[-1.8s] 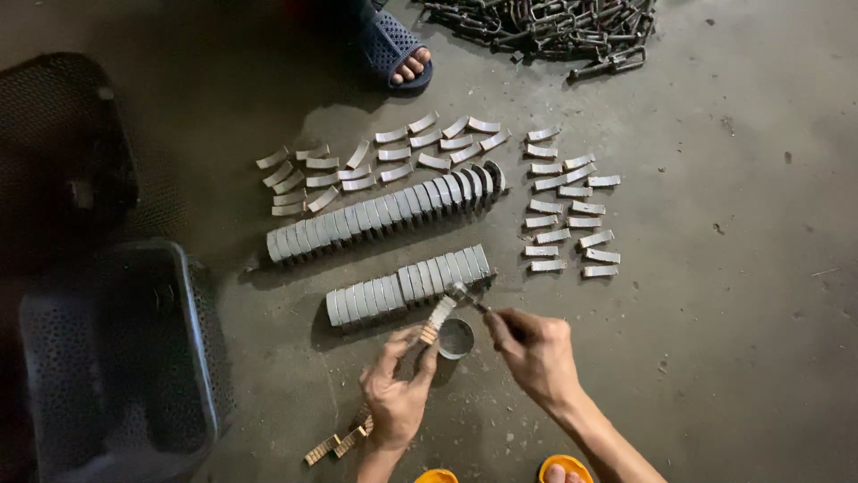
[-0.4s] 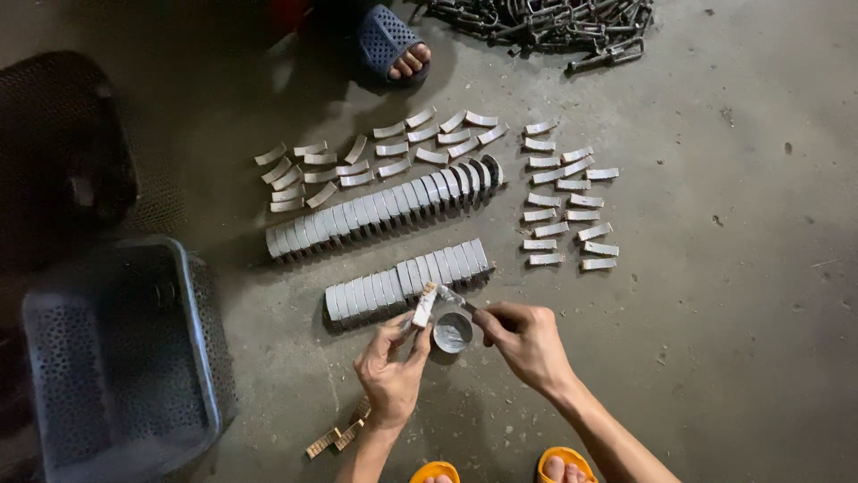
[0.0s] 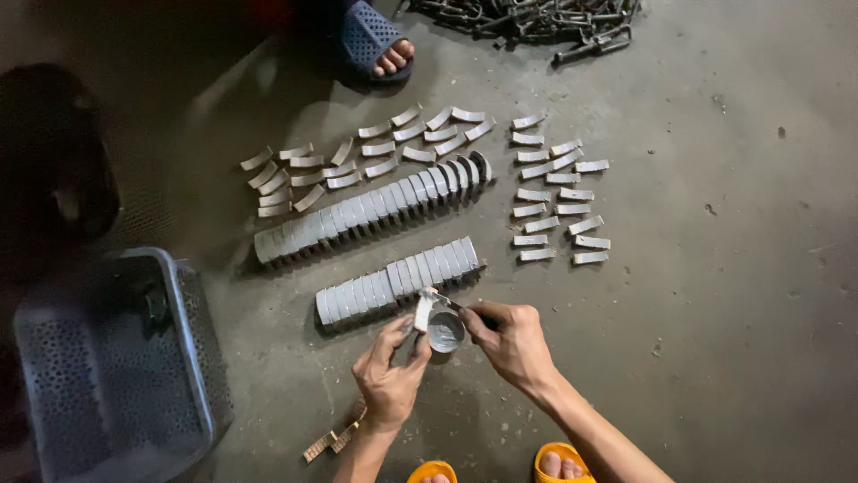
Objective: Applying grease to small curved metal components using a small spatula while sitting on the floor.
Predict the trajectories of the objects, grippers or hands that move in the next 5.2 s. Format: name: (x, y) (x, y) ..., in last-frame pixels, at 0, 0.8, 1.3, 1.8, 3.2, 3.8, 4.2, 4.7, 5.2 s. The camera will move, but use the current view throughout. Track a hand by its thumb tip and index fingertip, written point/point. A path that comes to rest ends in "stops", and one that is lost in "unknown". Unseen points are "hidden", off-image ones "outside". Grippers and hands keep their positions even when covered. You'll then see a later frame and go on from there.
small metal spatula: (448, 303) (465, 322) (474, 331) (439, 322) (437, 310) (430, 313) (443, 289) (452, 300) (432, 332)
small curved metal piece: (424, 311) (644, 226) (624, 227) stops
small curved metal piece: hidden hidden hidden hidden (409, 314) (426, 362) (435, 335) (419, 322) (415, 322)
left hand: (428, 339)/(413, 333) (633, 235)/(634, 227) (473, 261)/(462, 266) (365, 422)/(359, 401) (416, 346)/(395, 343) (416, 347)/(426, 324) (434, 362)/(426, 340) (421, 352)/(408, 339) (417, 351)/(403, 339)

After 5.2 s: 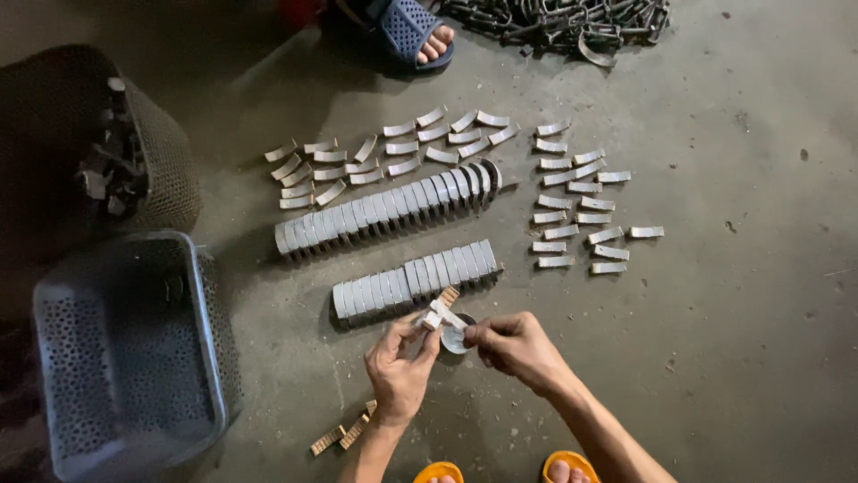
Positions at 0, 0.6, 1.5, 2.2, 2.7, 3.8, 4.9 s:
small metal spatula: (454, 319) (471, 321) (604, 283) (511, 319) (535, 318) (498, 337) (469, 350)
small round grease cup: (457, 335) (457, 335) (457, 335) (457, 335) (466, 330) (473, 351) (436, 333)
small curved metal piece: (440, 307) (443, 314) (554, 284) (530, 289) stops
left hand: (440, 336)/(428, 324) (445, 343)/(430, 340) (542, 291)/(544, 282) (476, 372)/(419, 323) (489, 351)/(439, 309) (474, 358)/(472, 326) (352, 393)/(333, 369)
right hand: (473, 334)/(467, 349) (485, 331)/(480, 336) (614, 303)/(598, 308) (534, 335)/(523, 341) (547, 346)/(541, 336) (516, 355)/(523, 350) (489, 363)/(488, 360)

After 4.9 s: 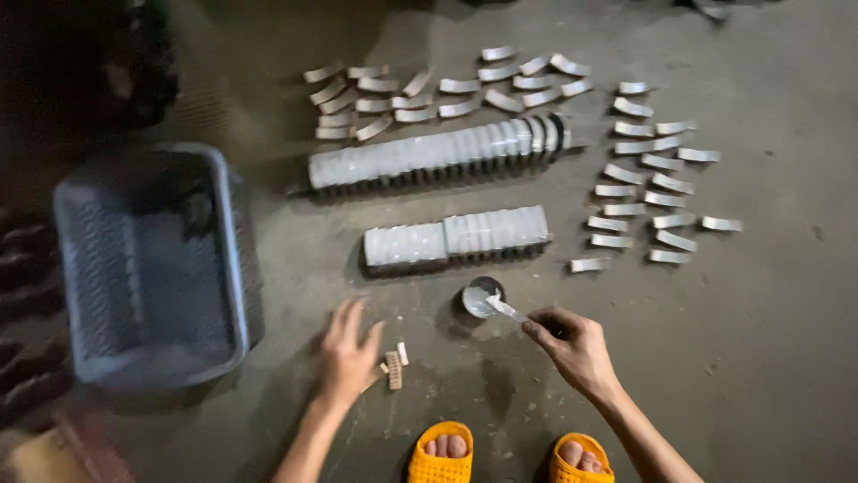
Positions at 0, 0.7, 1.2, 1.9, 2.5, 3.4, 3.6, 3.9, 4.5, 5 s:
small metal spatula: (511, 311) (502, 312) (497, 310) (508, 295) (526, 284) (510, 258) (502, 256) (525, 246) (531, 271) (540, 261)
small curved metal piece: (344, 377) (344, 377) (344, 377) (457, 294) (483, 280) (489, 314) (488, 310) (502, 292) (485, 270) (497, 278)
left hand: (382, 331)/(367, 304) (328, 399)/(320, 381) (342, 401)/(318, 381) (450, 324)/(437, 315) (480, 314)/(464, 307) (477, 301)/(493, 284) (480, 301)/(484, 273) (492, 318)/(487, 294) (475, 303)/(460, 297) (479, 309)/(467, 300)
right hand: (531, 329)/(528, 326) (516, 329)/(520, 314) (507, 327)/(510, 310) (525, 314)/(513, 325) (542, 311)/(538, 312) (528, 294)/(520, 278) (513, 291)/(505, 278) (531, 278)/(526, 267) (544, 294)/(537, 296) (554, 285)/(548, 283)

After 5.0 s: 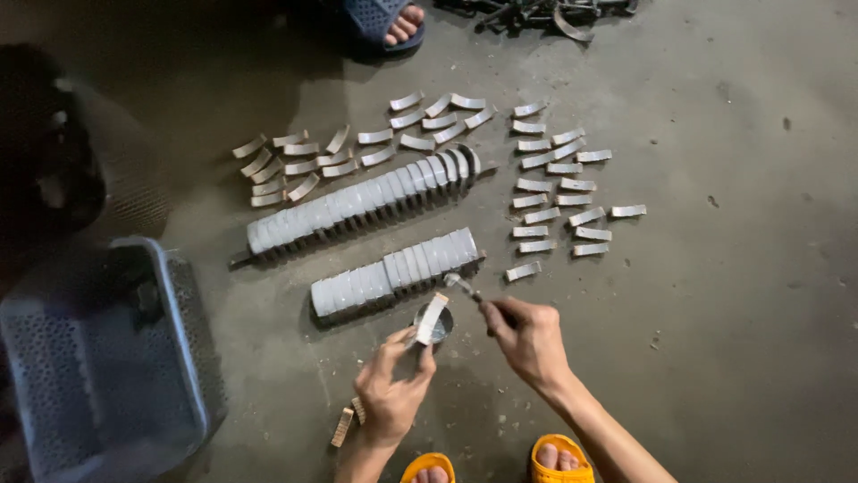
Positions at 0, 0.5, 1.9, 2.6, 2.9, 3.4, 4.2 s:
small metal spatula: (471, 291) (630, 267) (451, 312) (467, 298) (450, 311) (481, 279) (451, 316)
small curved metal piece: (432, 318) (575, 284) (583, 274) stops
small curved metal piece: (342, 427) hidden (382, 321) (420, 302) (428, 308) (429, 332) (426, 317)
left hand: (426, 351)/(410, 345) (565, 292)/(568, 282) (377, 341)/(367, 319) (423, 335)/(406, 338) (431, 341)/(416, 345) (415, 336)/(414, 319) (429, 351)/(415, 334)
right hand: (487, 311)/(483, 310) (639, 289)/(625, 288) (469, 332)/(463, 342) (482, 319)/(478, 325) (468, 327)/(464, 326) (492, 309)/(483, 300) (466, 327)/(456, 333)

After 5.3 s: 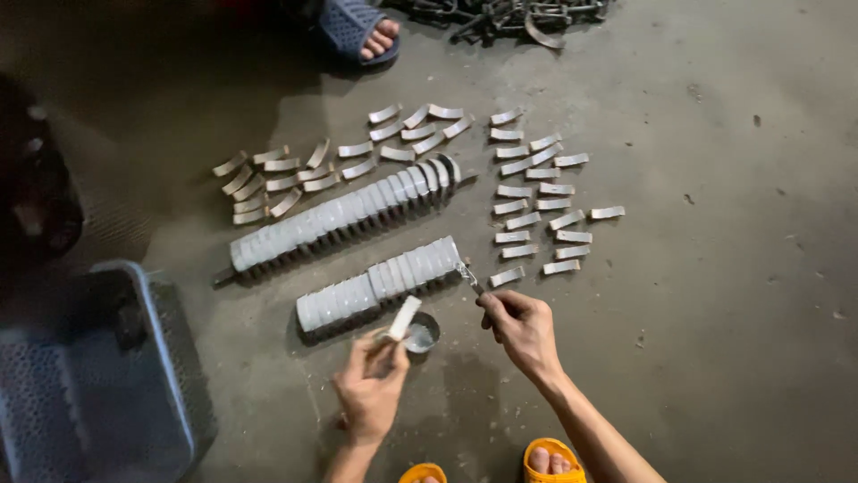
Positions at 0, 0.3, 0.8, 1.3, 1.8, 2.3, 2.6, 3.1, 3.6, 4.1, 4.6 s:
small metal spatula: (473, 283) (608, 247) (634, 262) (446, 315) (431, 334) (440, 327) (431, 333) (429, 338) (430, 339) (426, 339) (418, 343)
small curved metal piece: (404, 318) (463, 291) (569, 290) stops
small curved metal piece: (335, 433) (335, 433) (335, 433) (335, 433) (299, 433) (323, 401) (366, 397) (348, 435) (355, 420) (349, 391) (335, 369)
left hand: (403, 353)/(390, 335) (457, 313)/(455, 294) (551, 308)/(552, 283) (349, 450)/(329, 440) (333, 446)/(321, 433) (347, 381)/(344, 369) (389, 388)/(390, 368) (372, 400)/(366, 395) (364, 423)/(362, 407) (372, 379)/(370, 365) (400, 371)/(381, 369)
right hand: (487, 300)/(479, 307) (613, 267)/(598, 271) (641, 286)/(625, 289) (467, 330)/(463, 335) (449, 352)/(447, 336) (456, 349)/(456, 333) (447, 354)/(447, 337) (447, 356)/(446, 339) (447, 356)/(447, 340) (446, 355)/(443, 373) (435, 353)/(433, 366)

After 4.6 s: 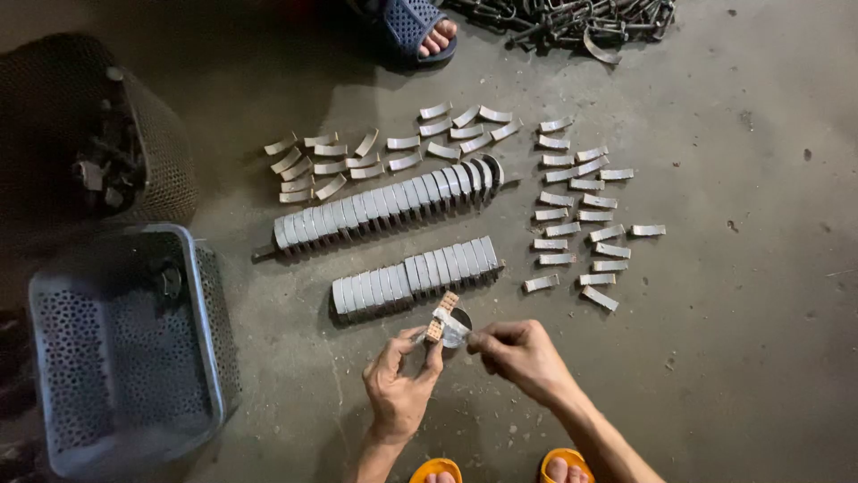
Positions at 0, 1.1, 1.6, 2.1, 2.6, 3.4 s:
small metal spatula: (459, 327) (465, 330) (484, 322) (480, 335) (492, 300) (463, 291)
small curved metal piece: (441, 317) (444, 322) (432, 322) (435, 325) (442, 330) (449, 333)
right hand: (475, 339)/(470, 352) (481, 348)/(477, 336) (500, 341)/(498, 332) (494, 344)/(489, 342) (508, 324)/(504, 323) (477, 320)/(471, 312)

